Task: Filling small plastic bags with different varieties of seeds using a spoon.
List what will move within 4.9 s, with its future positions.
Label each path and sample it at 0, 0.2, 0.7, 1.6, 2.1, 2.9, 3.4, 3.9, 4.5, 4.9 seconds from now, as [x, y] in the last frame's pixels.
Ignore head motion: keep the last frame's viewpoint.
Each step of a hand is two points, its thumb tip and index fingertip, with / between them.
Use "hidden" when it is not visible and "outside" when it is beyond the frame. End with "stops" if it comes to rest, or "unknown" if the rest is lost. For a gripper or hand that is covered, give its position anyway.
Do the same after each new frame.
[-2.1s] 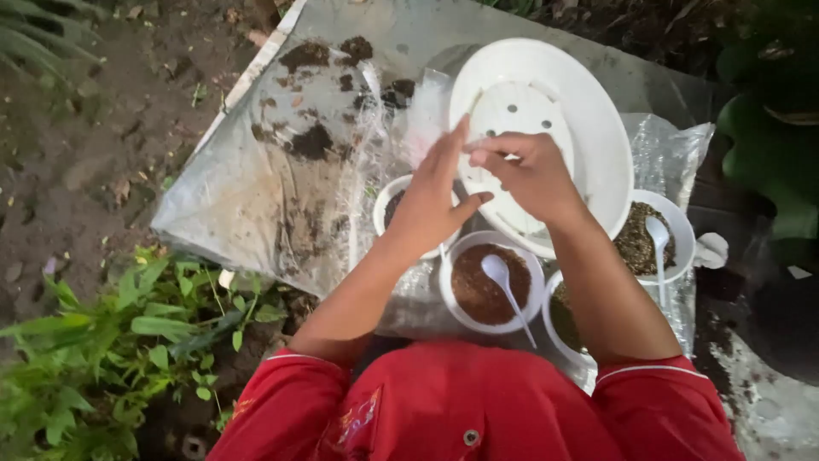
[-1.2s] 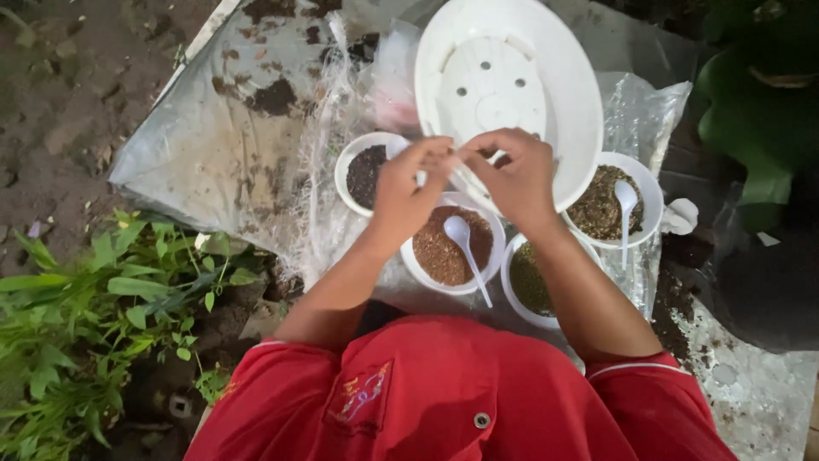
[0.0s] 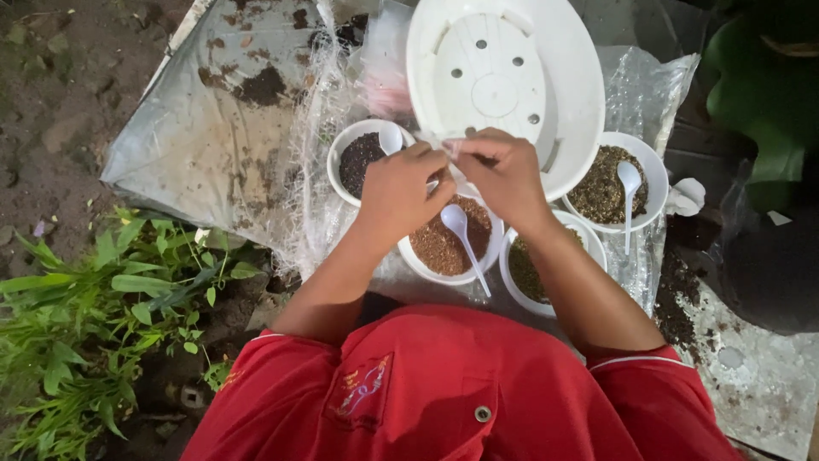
small clear zip bag: [445, 156] [447, 159] [435, 169] [329, 142] [306, 161] [308, 171] [317, 168] [351, 158] [377, 143] [377, 137]
white plastic spoon: [392, 141] [392, 141] [392, 141] [392, 141] [390, 153] [391, 161] [380, 169] [404, 152] [391, 145] [375, 142]
left hand: [449, 173]/[439, 183] [447, 173]/[438, 183] [447, 189]/[451, 128] [335, 147]/[339, 104] [269, 151]/[317, 119] [282, 145]/[323, 134] [292, 147]/[326, 133] [370, 175]/[346, 131] [390, 158]/[372, 114] [389, 150]/[367, 104]
right hand: [459, 151]/[445, 153] [461, 160]/[455, 165] [450, 170]/[434, 168] [415, 184]/[397, 179] [405, 197]/[396, 201] [430, 158]/[409, 154] [419, 160]/[402, 154] [457, 148]/[439, 137] [444, 141]/[422, 130] [438, 148]/[409, 132]

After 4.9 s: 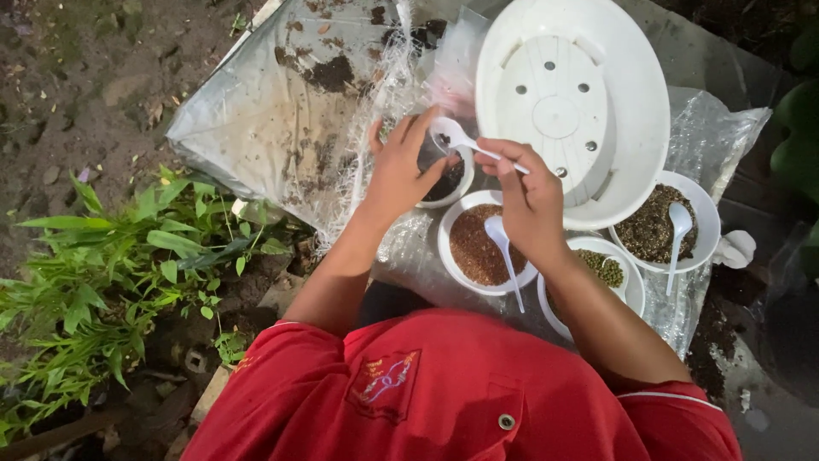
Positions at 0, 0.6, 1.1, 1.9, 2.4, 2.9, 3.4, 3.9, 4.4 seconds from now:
small clear zip bag: [439, 141] [397, 130] [430, 127] [464, 140] [464, 154] [466, 160] [472, 163] [481, 157] [513, 143]
white plastic spoon: [466, 142] [445, 154] [449, 193] stops
left hand: [448, 155]/[438, 108] [361, 105]/[399, 84] [390, 115]/[453, 89] [454, 145]/[459, 137] [462, 152]/[467, 138] [463, 148]/[471, 148] [473, 155]/[472, 154] [470, 144]/[481, 150] [512, 136]/[511, 91]
right hand: [506, 159]/[481, 140] [480, 187]/[444, 174] [442, 187]/[456, 146] [468, 158]/[466, 158] [476, 161]/[471, 158] [476, 164]/[479, 164] [481, 162]/[479, 161] [501, 146]/[495, 138] [521, 128]/[517, 124]

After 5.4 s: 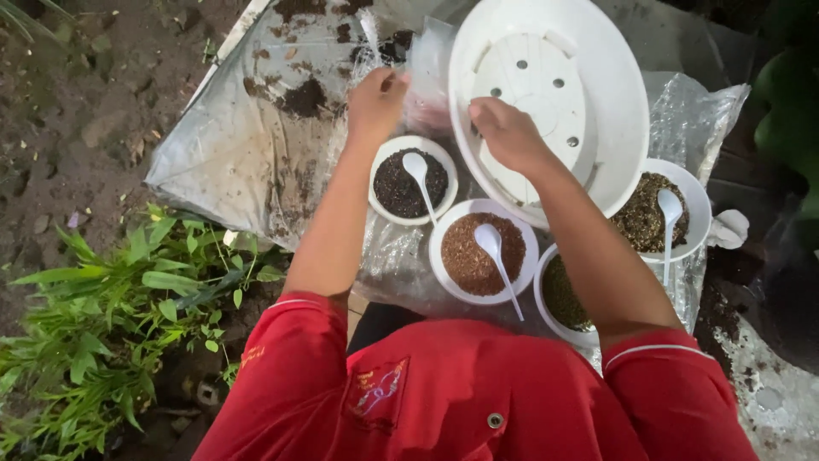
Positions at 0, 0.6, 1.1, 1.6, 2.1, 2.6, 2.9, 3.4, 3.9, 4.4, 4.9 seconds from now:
small clear zip bag: [412, 87] [438, 129] [432, 167] [419, 174] [366, 160] [372, 163] [383, 174] [405, 168] [375, 158] [393, 156] [415, 152]
white plastic spoon: [418, 177] [418, 177] [418, 177] [418, 177] [432, 178] [414, 187] [425, 183] [418, 185] [431, 175] [432, 182] [434, 154]
left hand: [404, 77]/[395, 70] [435, 114]/[430, 135] [438, 159]/[419, 177] [441, 198]/[420, 142] [389, 158]/[369, 141] [397, 166]/[375, 145] [398, 195]/[379, 148] [426, 184]/[411, 139] [344, 150]/[387, 123] [409, 176]/[395, 130] [435, 173]/[401, 128]
right hand: [476, 105]/[472, 104] [437, 143]/[440, 126] [451, 163]/[437, 172] [428, 189]/[418, 156] [441, 186]/[446, 187] [434, 197]/[431, 192] [452, 190]/[443, 183] [445, 193]/[433, 182] [458, 184]/[446, 179] [455, 195]/[449, 187] [462, 171]/[450, 164]

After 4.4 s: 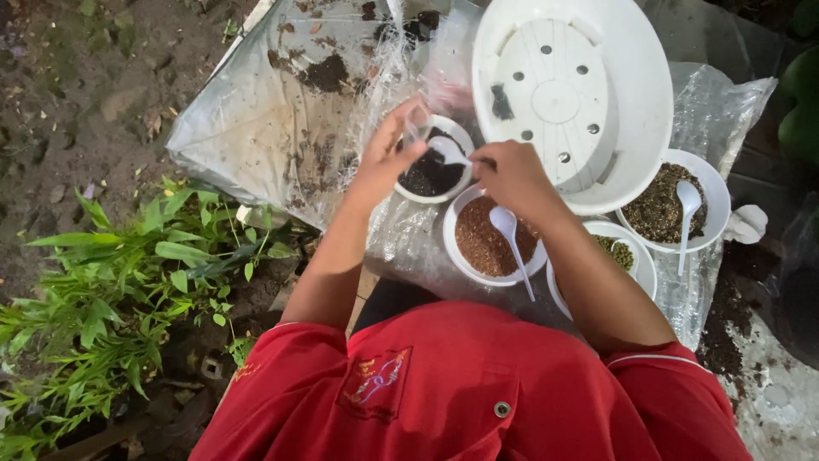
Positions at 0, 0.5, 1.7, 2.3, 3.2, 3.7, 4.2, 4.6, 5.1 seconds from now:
small clear zip bag: [415, 127] [436, 126] [457, 137] [467, 134] [567, 99] [505, 102] [500, 103] [500, 111] [501, 110]
white plastic spoon: [453, 152] [458, 123] [442, 146] stops
left hand: [430, 147]/[418, 102] [454, 149]/[424, 101] [450, 140]/[450, 117] [455, 135]/[463, 128] [415, 121]/[414, 114] [409, 121]/[412, 127] [408, 121]/[413, 130] stops
right hand: [474, 169]/[468, 163] [483, 144]/[471, 136] [468, 151]/[470, 137] [456, 148]/[460, 126] [571, 77]/[564, 66] [489, 106]/[499, 87] [490, 104]/[500, 98] [487, 120]/[499, 101] [489, 138]/[493, 106]

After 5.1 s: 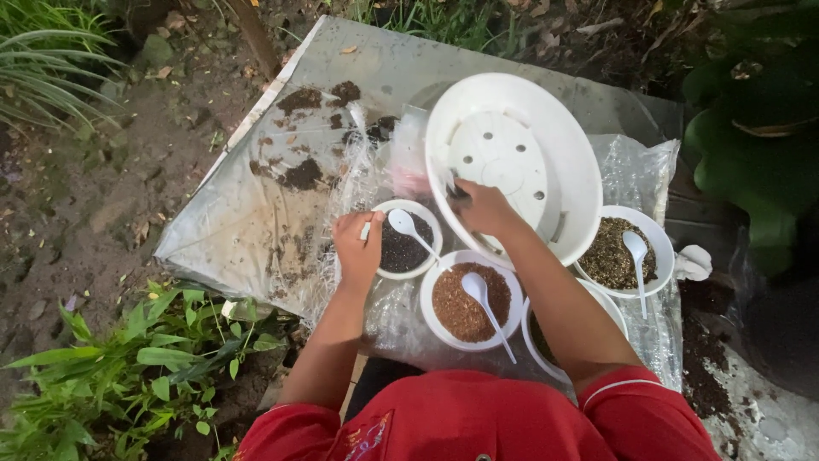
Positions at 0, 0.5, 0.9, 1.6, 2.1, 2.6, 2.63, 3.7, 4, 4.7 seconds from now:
left hand: [379, 210]/[384, 222] [378, 210]/[384, 223] [378, 210]/[385, 221] [378, 211]/[385, 222] [379, 211]/[386, 222] [389, 216]/[386, 223] [390, 216]/[387, 223] [389, 215]/[386, 219] [409, 225]/[389, 193] [406, 160]/[399, 166]

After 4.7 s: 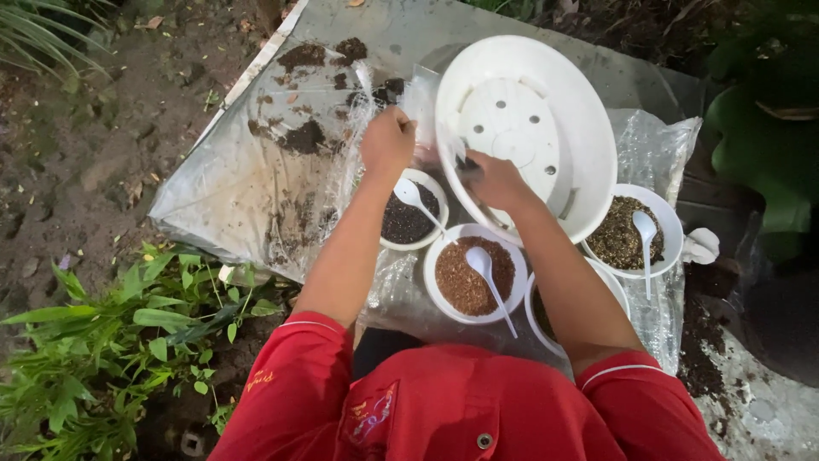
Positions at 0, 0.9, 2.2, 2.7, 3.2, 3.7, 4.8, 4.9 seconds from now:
small clear zip bag: [416, 125] [415, 200] [408, 191] [421, 202] [420, 214] [410, 213] [368, 188] [367, 185]
left hand: [415, 123]/[408, 130] [400, 180]/[376, 146] [410, 197]/[366, 139] [419, 219]/[427, 166] [442, 244]/[438, 184] [436, 234]/[424, 177] [354, 183]/[371, 152] [355, 180]/[367, 152]
right hand: [469, 185]/[465, 157] [408, 222]/[402, 188] [425, 197]/[417, 191] [432, 213]/[423, 217] [426, 226]/[425, 219] [420, 220]/[418, 212] [451, 213]/[446, 223] [453, 217]/[448, 224]

